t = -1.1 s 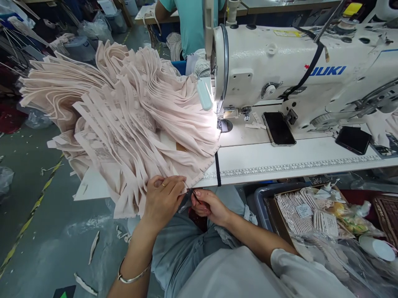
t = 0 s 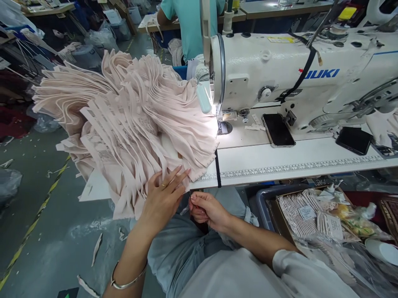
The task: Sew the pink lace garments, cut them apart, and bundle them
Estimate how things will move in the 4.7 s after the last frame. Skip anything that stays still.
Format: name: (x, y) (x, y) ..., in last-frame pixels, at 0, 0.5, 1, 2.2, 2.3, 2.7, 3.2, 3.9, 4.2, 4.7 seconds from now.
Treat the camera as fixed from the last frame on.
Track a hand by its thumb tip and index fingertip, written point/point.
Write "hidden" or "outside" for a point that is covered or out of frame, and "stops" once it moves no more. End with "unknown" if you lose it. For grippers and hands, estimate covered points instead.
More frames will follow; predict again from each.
bundle of pink lace garments: (129, 123) (127, 120) (127, 122) (127, 122) (127, 123) (126, 125) stops
black thread snips: (191, 197) (209, 170) (221, 157) (216, 139) (218, 138) (211, 149) (186, 186) (186, 186) (193, 180) (198, 173)
left hand: (181, 187)/(185, 193) (195, 188)/(193, 186) (202, 170)/(200, 169) (208, 144)/(208, 145) (204, 144)/(205, 142) (172, 182)/(176, 174) (166, 192)/(171, 189) (170, 189)/(171, 191) (177, 187)/(183, 177) (186, 182)/(183, 181)
right hand: (189, 197)/(193, 208) (215, 171)/(213, 172) (225, 158)/(224, 158) (222, 141)/(219, 144) (221, 141)/(222, 142) (212, 150)/(214, 149) (193, 187)/(191, 189) (191, 188)/(191, 190) (195, 182)/(198, 182) (206, 175)/(202, 176)

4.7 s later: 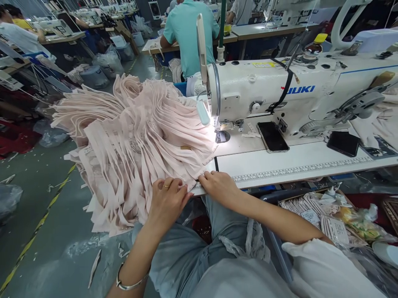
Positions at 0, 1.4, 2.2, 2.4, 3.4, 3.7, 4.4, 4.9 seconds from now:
black thread snips: (200, 180) (213, 158) (215, 154) (216, 152) (197, 175) (206, 167) (216, 154) (213, 150)
left hand: (189, 189)/(186, 188) (196, 168)/(197, 166) (192, 171)/(198, 163) (191, 168)/(193, 165) (186, 181)/(184, 184) (190, 177)/(195, 178) (197, 161)/(203, 154) (204, 152)/(207, 153)
right hand: (207, 181)/(204, 183) (218, 160)/(217, 159) (216, 155)/(218, 156) (217, 153)/(219, 153) (205, 177)/(203, 178) (212, 169)/(210, 169) (220, 155)/(219, 155) (219, 152)/(218, 154)

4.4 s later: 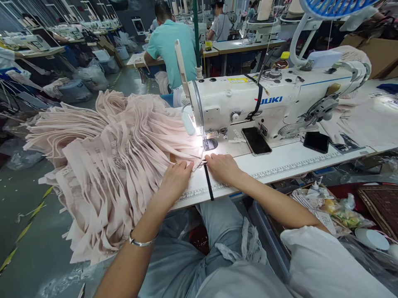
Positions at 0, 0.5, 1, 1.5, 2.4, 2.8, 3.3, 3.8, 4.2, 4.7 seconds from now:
black thread snips: (205, 161) (202, 158) (204, 147) (206, 146) (204, 150) (197, 159) (195, 157) (203, 148) (202, 148) (198, 149)
left hand: (187, 170)/(193, 162) (194, 161)/(196, 161) (191, 164)/(191, 166) (186, 164)/(189, 158) (182, 168)/(185, 165) (180, 167)/(183, 167) (187, 159)/(193, 151) (188, 161)/(190, 157) (189, 152)/(194, 151) (179, 170)/(184, 161)
right hand: (209, 162)/(209, 162) (208, 159)/(208, 161) (211, 152)/(208, 156) (210, 151)/(210, 153) (206, 153)/(208, 153) (202, 157)/(201, 159) (201, 157)/(197, 155) (210, 150)/(207, 153) (207, 151)/(205, 153) (206, 151)/(203, 152)

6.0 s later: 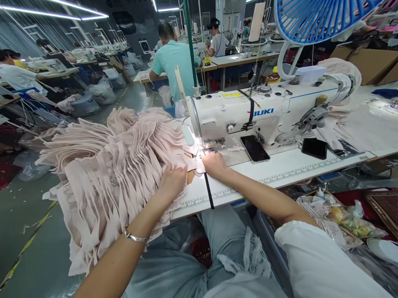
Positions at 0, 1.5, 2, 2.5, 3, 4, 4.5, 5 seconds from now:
bundle of pink lace garments: (117, 171) (126, 192) (129, 162) (131, 145) (132, 150) (137, 147) (131, 149) (131, 151)
black thread snips: (203, 153) (161, 166) (127, 198) (142, 197) (172, 211) (133, 214) (155, 195) (154, 203)
right hand: (207, 159)/(204, 158) (162, 169)/(163, 170) (135, 202)/(133, 196) (143, 189)/(138, 187) (172, 208)/(170, 207) (132, 217)/(134, 209) (152, 200)/(155, 191) (153, 206)/(157, 199)

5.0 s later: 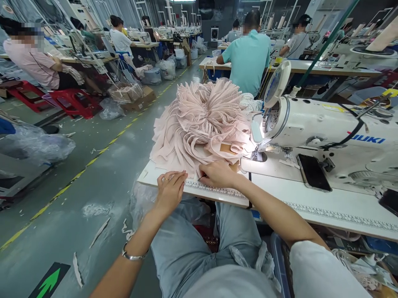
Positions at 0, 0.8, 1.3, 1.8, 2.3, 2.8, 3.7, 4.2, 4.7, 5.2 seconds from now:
bundle of pink lace garments: (199, 126) (199, 125) (200, 125) (201, 125) (202, 126) (198, 127) (198, 128) (199, 128) (198, 129) (188, 128)
black thread snips: (201, 176) (218, 173) (212, 178) (223, 172) (221, 173) (231, 162) (246, 156) (233, 153) (229, 153) (226, 167)
left hand: (183, 181)/(190, 174) (200, 185)/(206, 179) (198, 185)/(203, 179) (196, 180)/(197, 178) (205, 182)/(209, 180) (219, 174)/(219, 171) (217, 158)/(217, 161) (220, 147)/(217, 153) (210, 153)/(206, 160) (156, 173)/(157, 179)
right hand: (201, 178)/(204, 174) (217, 176)/(218, 170) (212, 181)/(212, 174) (222, 177)/(223, 173) (221, 175)/(222, 171) (233, 163)/(235, 161) (244, 158)/(245, 155) (234, 155)/(234, 150) (232, 155)/(230, 155) (223, 157)/(217, 154)

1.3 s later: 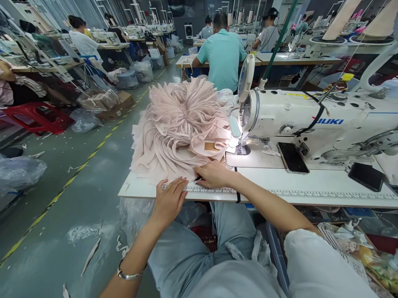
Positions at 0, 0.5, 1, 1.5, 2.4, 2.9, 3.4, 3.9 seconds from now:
bundle of pink lace garments: (178, 127) (179, 127) (180, 128) (178, 129) (178, 130) (179, 130) (178, 131) (167, 131)
black thread snips: (198, 179) (208, 171) (207, 172) (216, 159) (229, 152) (217, 151) (213, 151) (209, 166)
left hand: (185, 189)/(189, 182) (181, 184)/(182, 182) (191, 185)/(195, 182) (205, 174)/(205, 171) (202, 158)/(202, 161) (202, 147)/(201, 153) (194, 154)/(191, 161) (137, 184)/(140, 190)
right hand: (198, 182)/(198, 175) (208, 176)/(209, 172) (208, 175)/(208, 170) (218, 161)/(219, 158) (228, 154)/(229, 151) (218, 153)/(217, 148) (216, 153)/(214, 153) (205, 157)/(199, 154)

